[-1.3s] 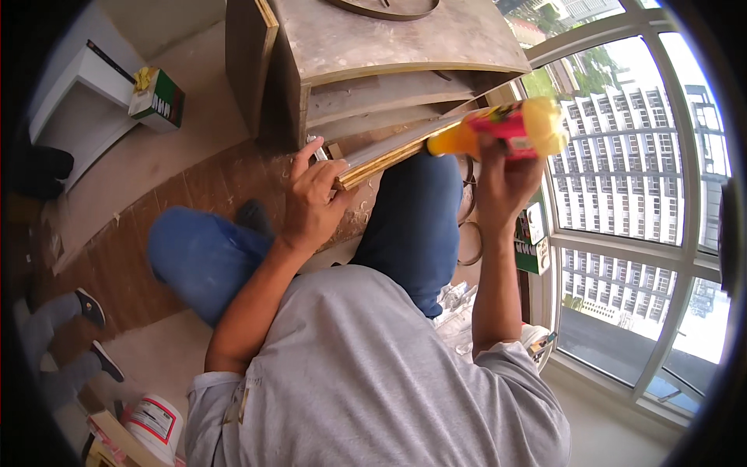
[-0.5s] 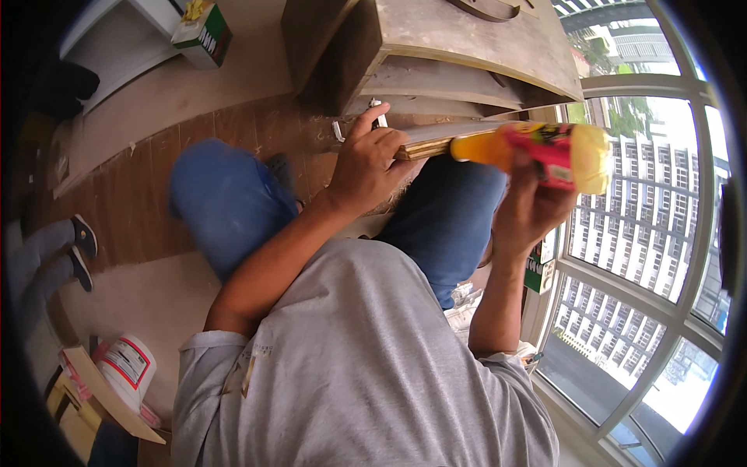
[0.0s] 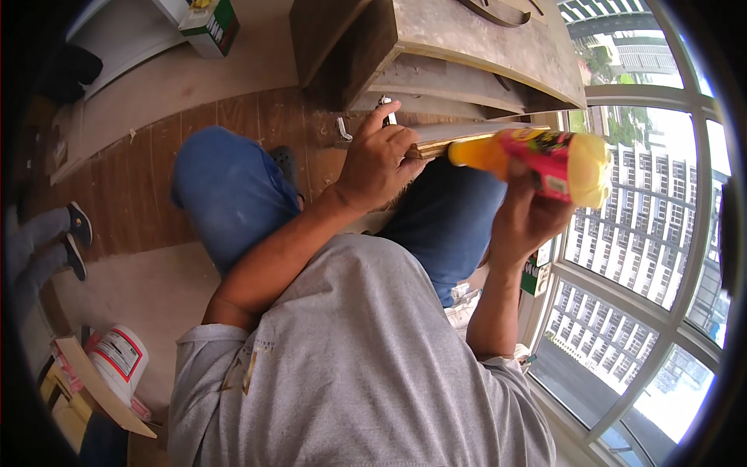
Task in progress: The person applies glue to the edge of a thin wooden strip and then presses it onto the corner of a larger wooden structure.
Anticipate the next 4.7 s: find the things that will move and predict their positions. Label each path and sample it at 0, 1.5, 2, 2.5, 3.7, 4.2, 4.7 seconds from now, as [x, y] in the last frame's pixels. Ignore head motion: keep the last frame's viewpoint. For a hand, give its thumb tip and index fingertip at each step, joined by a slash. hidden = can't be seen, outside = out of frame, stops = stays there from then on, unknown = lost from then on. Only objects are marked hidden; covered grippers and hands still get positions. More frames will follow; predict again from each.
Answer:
yellow glue bottle with red label: [535, 161] [592, 142] [595, 144] [587, 133] [528, 147] [538, 139] [598, 142]
brown plywood cabinet door: [444, 137] [455, 135] [454, 137] [451, 135] [429, 138] [417, 139] [455, 131]
left hand: [419, 158]/[418, 137] [410, 153]/[407, 135] [410, 152]/[407, 134] [408, 152]/[406, 135] [415, 158]/[411, 137] [406, 151]/[404, 134] [407, 149]/[404, 132]
right hand: [510, 154]/[539, 137] [591, 131]/[604, 135] [598, 133]/[609, 136] [590, 124]/[603, 126] [511, 139]/[542, 121] [516, 134]/[548, 123] [600, 137]/[610, 142]

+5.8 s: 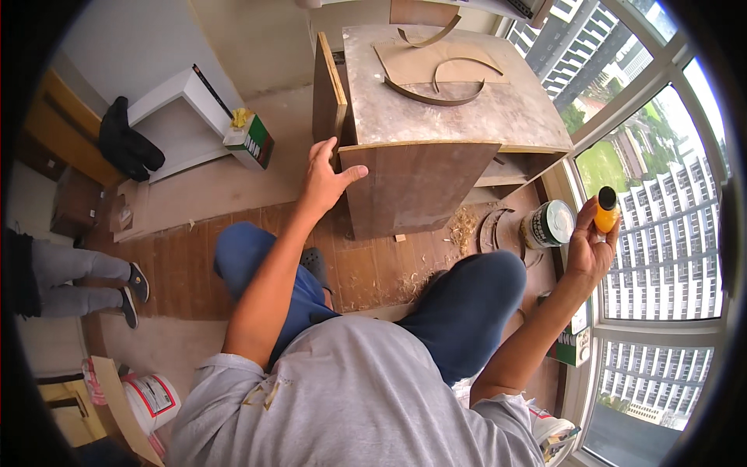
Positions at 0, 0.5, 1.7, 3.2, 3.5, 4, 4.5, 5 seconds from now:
yellow glue bottle with red label: [606, 211] [572, 208] [571, 215] stops
curved dark brown edging strip: [434, 100] [444, 100] [496, 116] [408, 46] [442, 32] [414, 44] [417, 43] [413, 48]
left hand: [366, 166]/[334, 136] [405, 82]/[404, 73] [450, 94]/[449, 93] [396, 71]/[392, 71] [411, 48]/[410, 48] [398, 48]/[396, 49] [391, 50]/[390, 52] [381, 58]/[382, 59]
right hand: [615, 215]/[603, 200] [589, 213]/[580, 200] [589, 223]/[582, 210] [586, 222]/[578, 206] stops

